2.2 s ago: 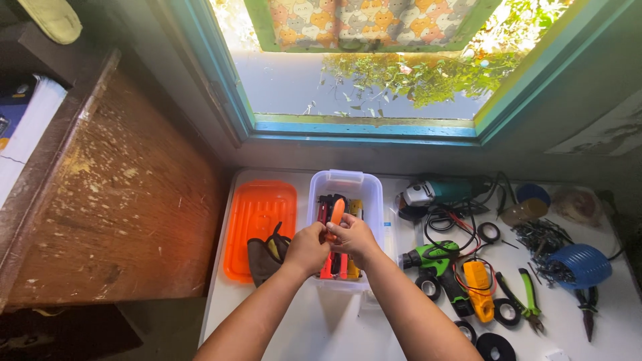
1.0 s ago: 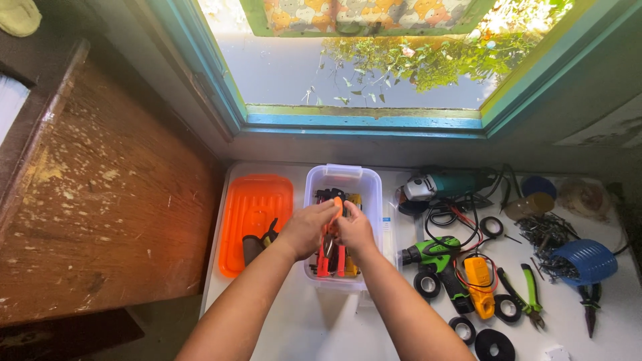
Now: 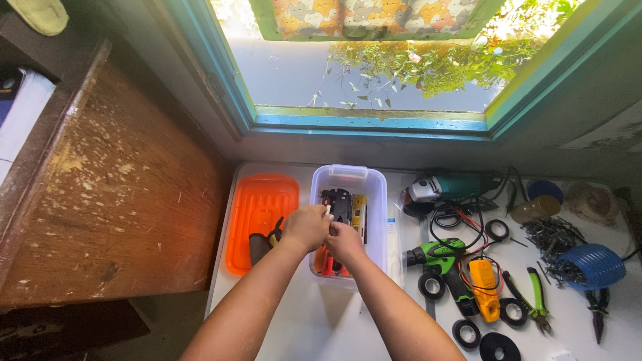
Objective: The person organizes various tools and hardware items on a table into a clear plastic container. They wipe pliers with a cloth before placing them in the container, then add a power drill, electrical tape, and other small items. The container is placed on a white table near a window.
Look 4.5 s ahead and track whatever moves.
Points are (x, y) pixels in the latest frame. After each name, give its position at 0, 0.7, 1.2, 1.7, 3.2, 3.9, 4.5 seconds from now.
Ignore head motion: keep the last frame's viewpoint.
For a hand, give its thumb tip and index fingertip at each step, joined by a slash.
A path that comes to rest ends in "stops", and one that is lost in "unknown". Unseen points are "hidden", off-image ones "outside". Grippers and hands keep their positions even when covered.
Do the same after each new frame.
dark-handled needle-nose pliers: (598, 311) (598, 311) (598, 311) (598, 311) (610, 311) (579, 314) (557, 270)
left hand: (328, 216)/(326, 215) (320, 220)/(321, 214) (364, 240)/(362, 212) (456, 276)/(460, 239) (558, 312)/(569, 299) (579, 304)/(591, 298) (548, 288)/(541, 283)
right hand: (325, 233)/(322, 230) (334, 229)/(336, 223) (379, 240)/(393, 221) (470, 274)/(489, 257) (602, 331)/(626, 334) (611, 346)/(604, 337) (572, 289)/(562, 284)

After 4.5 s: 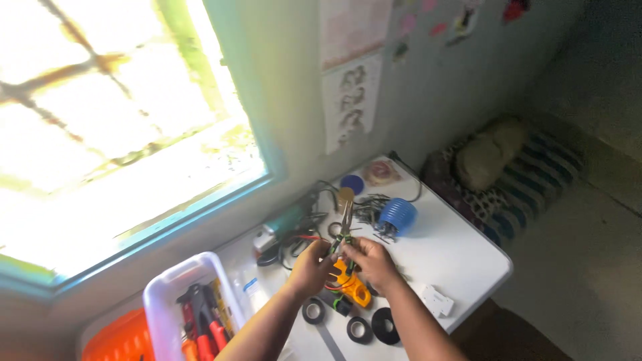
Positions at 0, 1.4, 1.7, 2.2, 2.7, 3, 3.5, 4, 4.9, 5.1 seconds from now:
dark-handled needle-nose pliers: (343, 237) (169, 359) (183, 348) (179, 345) (158, 316) (186, 319) (206, 331) (219, 332) (226, 331) (226, 331)
left hand: (336, 255)/(333, 254) outside (172, 360)/outside (174, 356)/(179, 336) (145, 332)/(151, 311) (184, 329)/(187, 317) (213, 342)/(209, 329) (237, 326)/(235, 326) (214, 333)/(217, 323) (198, 321)/(198, 311)
right hand: (344, 246)/(341, 247) (181, 351)/outside (189, 346)/outside (179, 351)/(179, 355) (152, 316)/(161, 298) (177, 327)/(185, 307) (206, 330)/(203, 327) (191, 335)/(197, 345) (186, 301)/(194, 309) (187, 303)/(199, 292)

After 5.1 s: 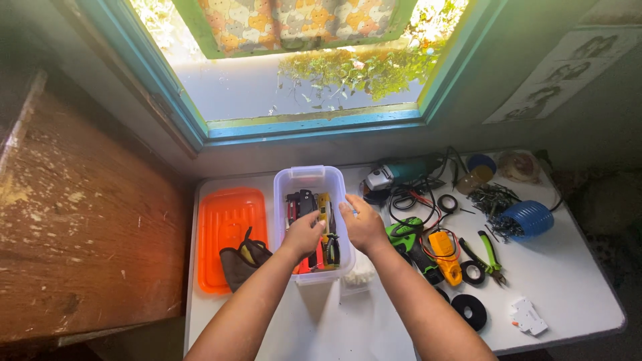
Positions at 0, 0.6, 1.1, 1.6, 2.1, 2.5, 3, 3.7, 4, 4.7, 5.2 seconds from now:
green and black cutting pliers: (487, 260) (487, 260) (487, 260) (487, 260) (491, 259) (494, 257) (477, 234) (384, 215) (347, 223) (291, 249) (280, 252)
left hand: (324, 222)/(320, 213) (385, 233)/(378, 200) (466, 256)/(472, 225) (477, 266)/(475, 256) (477, 258)/(479, 254) (482, 245)/(485, 248) (476, 243)/(480, 241) (375, 224)/(381, 235) (332, 238)/(337, 252) (274, 257)/(287, 261) (269, 261)/(277, 263)
right hand: (339, 204)/(342, 198) (397, 235)/(407, 213) (474, 267)/(483, 249) (511, 289)/(522, 283) (507, 281)/(517, 271) (515, 275)/(521, 267) (500, 248)/(510, 232) (411, 233)/(403, 230) (372, 244)/(363, 239) (298, 266)/(300, 271) (274, 254)/(275, 247)

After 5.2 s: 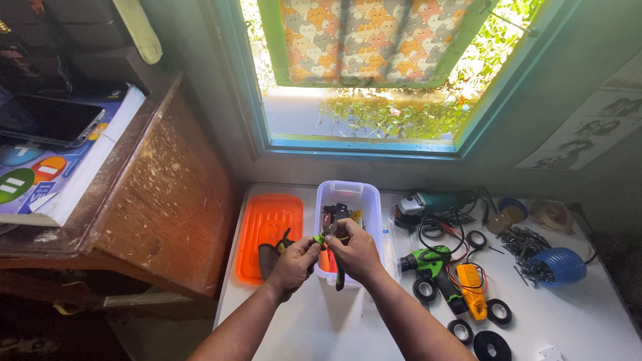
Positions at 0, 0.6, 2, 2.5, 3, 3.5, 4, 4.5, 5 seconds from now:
green and black cutting pliers: (325, 245) (297, 239) (263, 230) (326, 250) (350, 255) (363, 253) (364, 255) (363, 258) (369, 253)
dark grey cloth: (272, 256) (272, 256) (301, 199) (323, 216) (348, 244) (370, 218) (377, 229) (357, 259) (374, 239)
left hand: (319, 245)/(326, 249) (285, 237)/(291, 244) (254, 229)/(256, 238) (317, 235)/(323, 238) (335, 245)/(339, 254) (349, 248)/(353, 260) (355, 248)/(355, 260) (352, 247)/(354, 258) (358, 244)/(361, 257)
right hand: (328, 236)/(328, 232) (320, 230)/(311, 234) (288, 214)/(293, 216) (321, 223)/(325, 218) (336, 237)/(338, 220) (383, 207)/(371, 204) (375, 209)/(373, 207) (359, 237)/(362, 220) (363, 235)/(366, 220)

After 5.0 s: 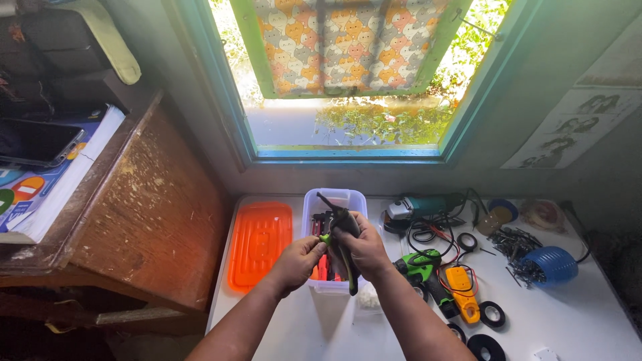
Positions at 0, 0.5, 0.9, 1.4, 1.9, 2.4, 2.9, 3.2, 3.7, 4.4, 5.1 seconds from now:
green and black cutting pliers: (336, 250) (314, 230) (318, 228) (326, 245) (331, 240) (334, 243) (332, 240) (332, 249) (330, 254) (331, 246) (326, 235)
dark grey cloth: (342, 237) (352, 226) (338, 248) (351, 238) (340, 231) (351, 224) (348, 237) (347, 229) (341, 235) (338, 221) (361, 221)
left hand: (325, 242)/(329, 254) (313, 248)/(310, 242) (320, 250)/(320, 242) (318, 246)/(316, 244) (326, 243)/(323, 243) (325, 242)/(318, 249) (334, 241)/(325, 243) (336, 249)/(317, 252) (334, 254)/(316, 254) (325, 243)/(318, 253) (312, 233)/(315, 237)
right hand: (330, 232)/(334, 218) (375, 208)/(357, 214) (336, 229)/(336, 221) (352, 209)/(353, 200) (332, 227)/(335, 218) (374, 208)/(363, 213) (348, 212)/(342, 224) (334, 213)/(337, 227) (331, 230)/(335, 233) (378, 208)/(364, 215) (351, 220)/(365, 210)

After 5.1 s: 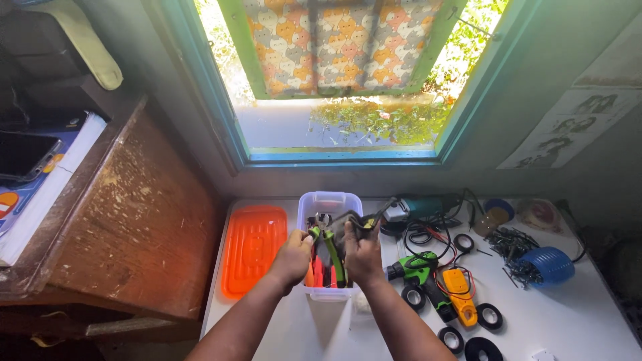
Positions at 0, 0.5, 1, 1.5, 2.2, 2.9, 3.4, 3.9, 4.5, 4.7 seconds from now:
green and black cutting pliers: (323, 242) (328, 240) (332, 247) (324, 249) (312, 272) (312, 257) (318, 245) (276, 249) (224, 254) (238, 250)
dark grey cloth: (359, 227) (338, 240) (340, 242) (330, 241) (312, 240) (354, 221) (333, 236) (304, 243) (258, 250) (251, 268)
left hand: (309, 240)/(312, 243) (324, 242)/(327, 243) (316, 243)/(321, 244) (315, 242)/(318, 247) (327, 264)/(333, 261) (321, 262)/(325, 250) (310, 251)/(308, 248) (288, 256)/(286, 248) (220, 248)/(224, 259) (233, 248)/(239, 254)
right hand: (348, 226)/(363, 215) (335, 243)/(343, 229) (354, 230)/(356, 226) (341, 227)/(332, 229) (325, 233)/(321, 232) (383, 216)/(382, 206) (350, 213)/(344, 223) (312, 226)/(314, 233) (248, 250)/(256, 241) (241, 263)/(245, 250)

